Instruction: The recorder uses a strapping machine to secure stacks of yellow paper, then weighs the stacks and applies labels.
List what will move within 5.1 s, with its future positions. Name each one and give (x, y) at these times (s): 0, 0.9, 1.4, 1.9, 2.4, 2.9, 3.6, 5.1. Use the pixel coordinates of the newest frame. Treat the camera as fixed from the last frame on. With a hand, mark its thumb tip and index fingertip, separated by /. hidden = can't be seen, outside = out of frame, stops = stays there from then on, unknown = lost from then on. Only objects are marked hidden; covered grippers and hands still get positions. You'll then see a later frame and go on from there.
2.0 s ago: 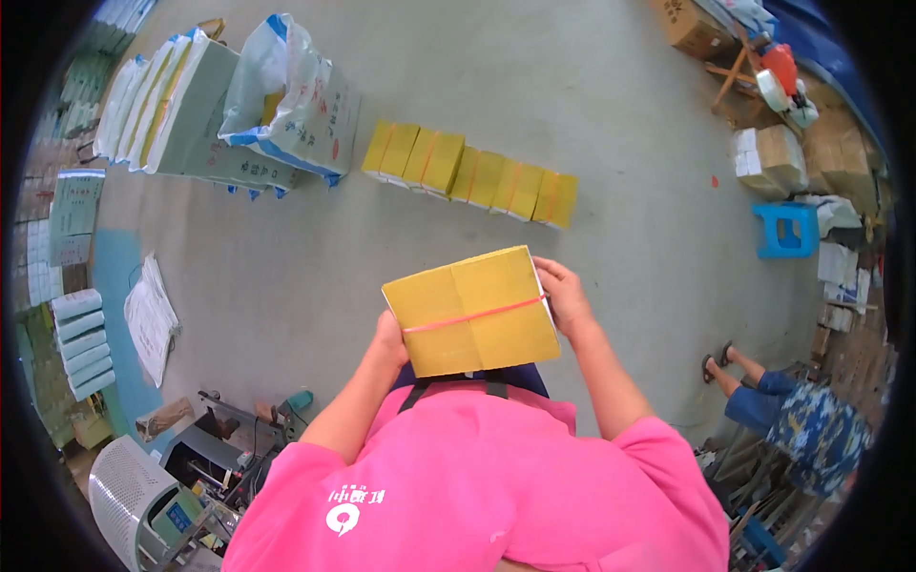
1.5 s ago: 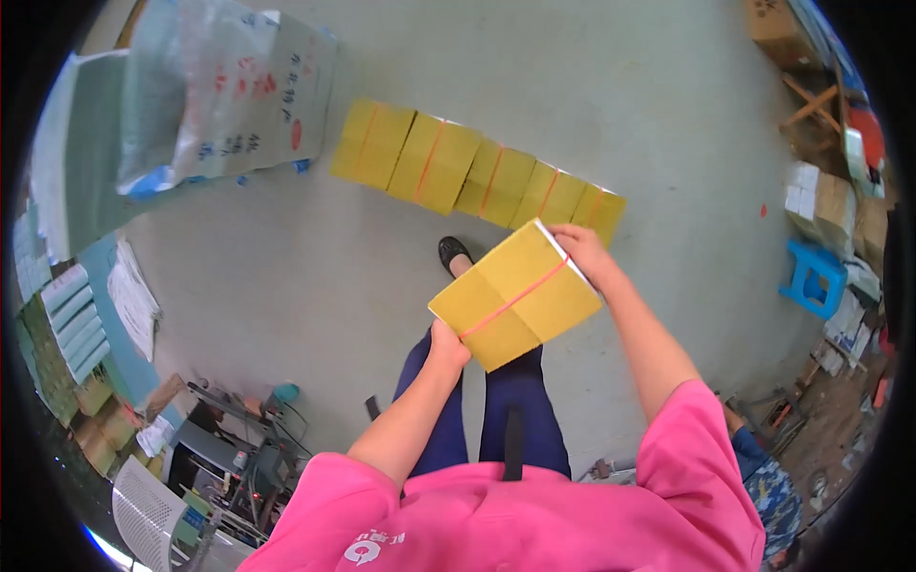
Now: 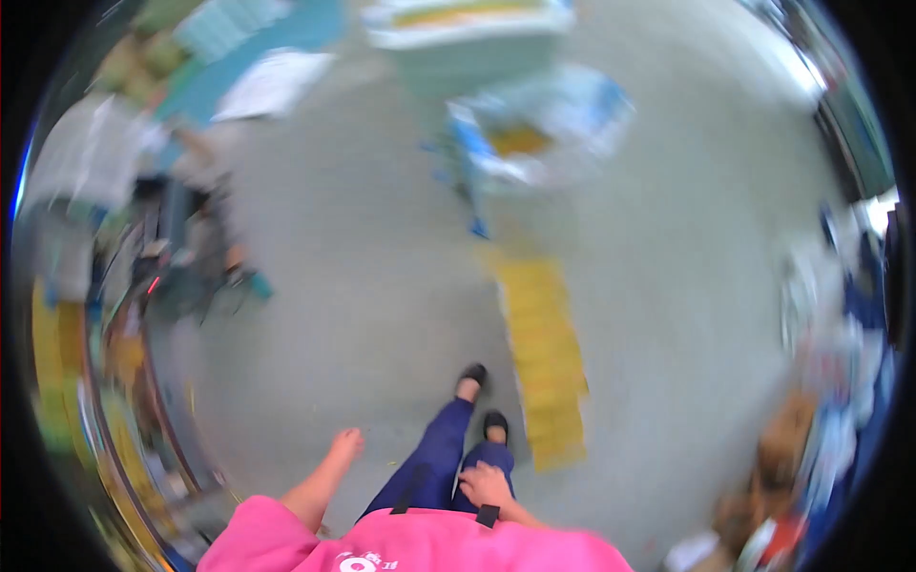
left hand: (358, 427)/(362, 429) (329, 542)/(337, 541) (284, 529)/(290, 527) (195, 495)/(200, 496) (88, 411)/(90, 417) stops
right hand: (466, 485)/(466, 475) (313, 412)/(318, 408) (228, 406)/(235, 405) (193, 393)/(198, 392) (169, 370)/(174, 370) (129, 366)/(133, 368) (85, 391)/(85, 393) (87, 402)/(87, 406)

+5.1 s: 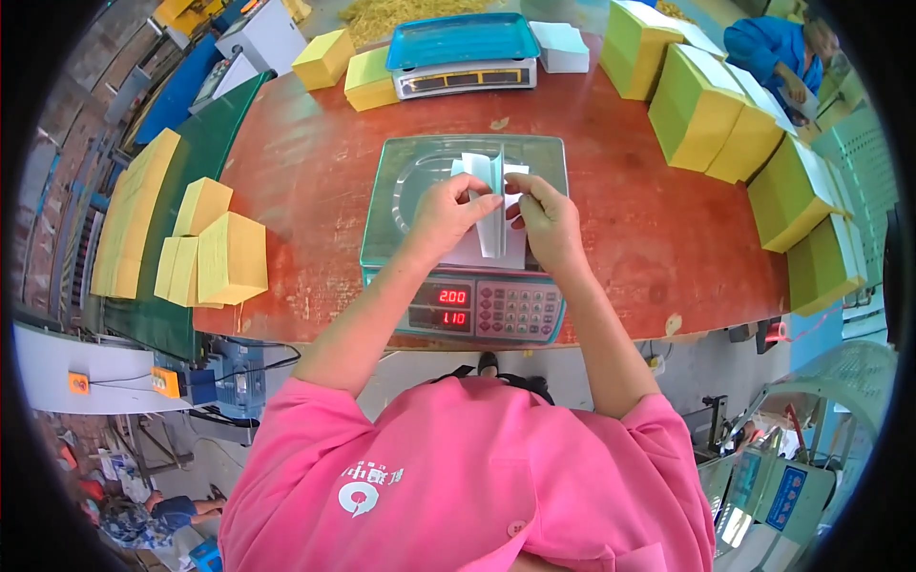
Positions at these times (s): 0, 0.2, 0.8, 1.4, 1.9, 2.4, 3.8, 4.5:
yellow paper stack: (787, 196) (787, 196) (787, 196) (787, 196) (787, 196) (787, 196) (794, 210) (765, 291)
white paper label: hidden hidden (501, 202) (482, 199) (535, 173) (712, 294) (766, 262) (728, 349)
white paper label: hidden hidden (454, 192) (435, 174) (425, 193) (728, 289) (641, 261) (641, 261)
left hand: (494, 203)/(489, 199) (493, 203)/(488, 196) (453, 192)/(460, 179) (421, 179)/(428, 144) (417, 189)/(392, 120) (711, 245)/(724, 250) (805, 175)/(799, 166) (797, 265)/(798, 231)
right hand: (527, 201)/(510, 180) (539, 194)/(531, 175) (525, 194)/(533, 202) (521, 178)/(526, 189) (579, 178)/(585, 183) (729, 306)/(729, 309) (778, 280)/(776, 279) (737, 362)/(734, 345)

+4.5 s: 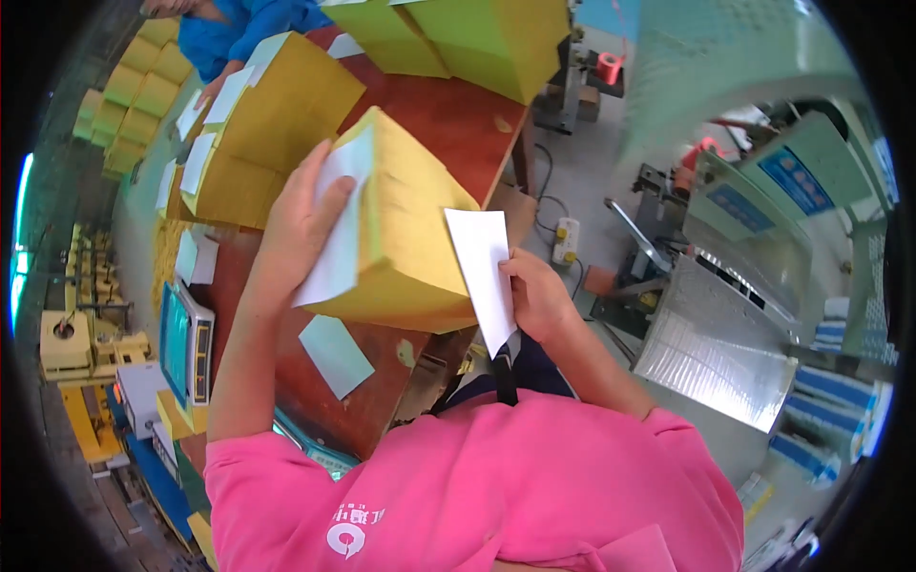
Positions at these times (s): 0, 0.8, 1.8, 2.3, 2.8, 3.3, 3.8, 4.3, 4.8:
yellow paper stack: (396, 229) (745, 379) (740, 371) (746, 374) (743, 373) (774, 332) (786, 334) (811, 346) (786, 334)
white paper label: (482, 276) (764, 406) (762, 388) (778, 367) (788, 372) (798, 376) (806, 380) stops
left hand: (351, 185)/(327, 144) (718, 357)/(714, 311) (702, 332)/(700, 330) (717, 333)/(713, 333) (727, 332)/(716, 332) (737, 361)/(738, 324) (751, 354)/(754, 315) (759, 356)/(764, 305) (749, 349)/(753, 310)
right hand: (507, 269)/(489, 256) (777, 402)/(770, 383) (770, 387)/(759, 373) (781, 381)/(767, 370) (767, 382)/(760, 372) (790, 357)/(791, 343) (813, 397)/(821, 388) (787, 350)/(806, 311) (804, 400)/(817, 386)

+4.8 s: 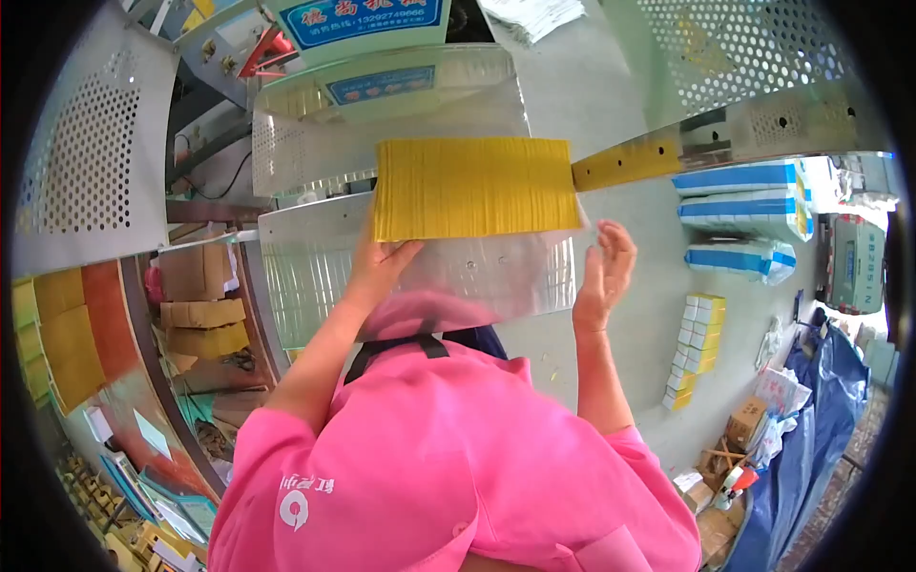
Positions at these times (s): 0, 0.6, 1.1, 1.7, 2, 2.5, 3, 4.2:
yellow paper stack: (477, 187) (440, 253) (447, 253) (446, 252) (444, 252) (452, 251) (445, 251) (441, 171)
left hand: (419, 244)/(395, 196) (368, 249)/(370, 241) (352, 253)/(365, 244) (345, 252)/(364, 238) (345, 252)/(362, 234) (359, 248)/(369, 232) (351, 245)/(359, 226) (369, 179)/(372, 158)
right hand: (585, 252)/(599, 221) (515, 239)/(520, 238) (548, 240)/(540, 232) (538, 245)/(524, 242) (540, 239)/(521, 232) (550, 234)/(534, 226) (534, 233)/(520, 221) (526, 156)/(507, 150)

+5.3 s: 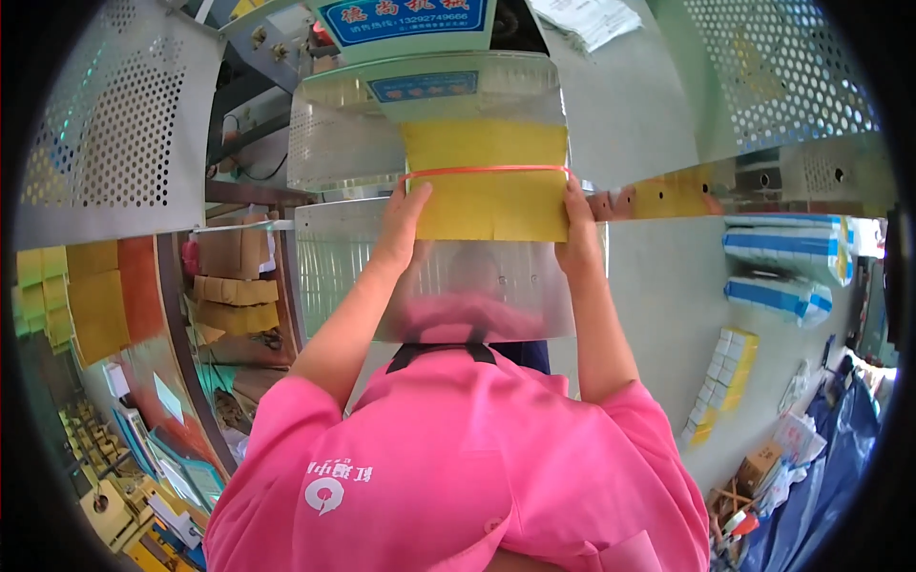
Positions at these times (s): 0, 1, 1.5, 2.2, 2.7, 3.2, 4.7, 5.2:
yellow paper stack: (487, 180) (447, 257) (450, 289) (455, 285) (461, 332) (604, 464) (715, 455) (710, 421)
white paper label: hidden (521, 228) (527, 265) (522, 291) (519, 305) (615, 469) (723, 454) (719, 416)
left hand: (428, 186)/(430, 170) (391, 277)/(391, 263) (387, 301)/(385, 282) (363, 292)/(371, 291) (397, 305)/(416, 293) (618, 427)/(614, 426) (716, 437)/(715, 441) (703, 412)/(702, 412)
right hand: (574, 185)/(555, 170) (514, 251)/(516, 228) (532, 261)/(533, 255) (538, 249)/(525, 239) (529, 320)/(522, 305) (618, 475)/(618, 462) (727, 453)/(722, 449) (723, 415)/(718, 411)

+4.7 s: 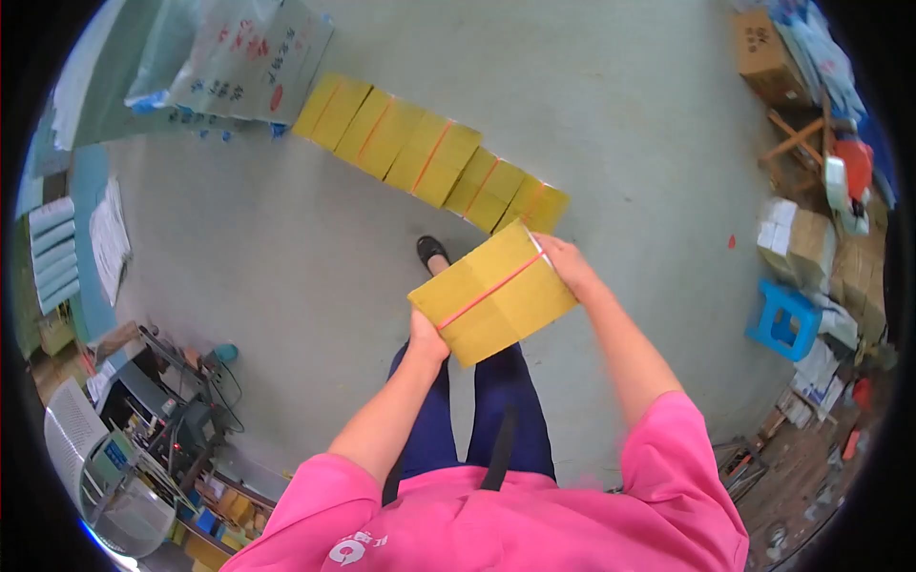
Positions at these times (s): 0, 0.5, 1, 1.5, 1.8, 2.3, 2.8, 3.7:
yellow paper stack: (492, 293) (492, 201) (496, 196) (488, 194) (488, 194) hidden hidden hidden
white paper label: (540, 247) (510, 163) hidden hidden hidden hidden hidden hidden
left hand: (425, 287)/(451, 279) (451, 221)/(463, 213) (447, 219)/(459, 212) (375, 391)/(371, 388) (505, 488)/(502, 489) (457, 513)/(463, 507) (375, 531)/(380, 525) (238, 562)/(241, 563)
right hand: (538, 240)/(526, 241) (505, 157)/(500, 160) (502, 149)/(498, 154) (520, 258)/(521, 254) (461, 306)/(462, 303) (362, 384)/(364, 378) (288, 429)/(290, 420) (244, 488)/(247, 484)

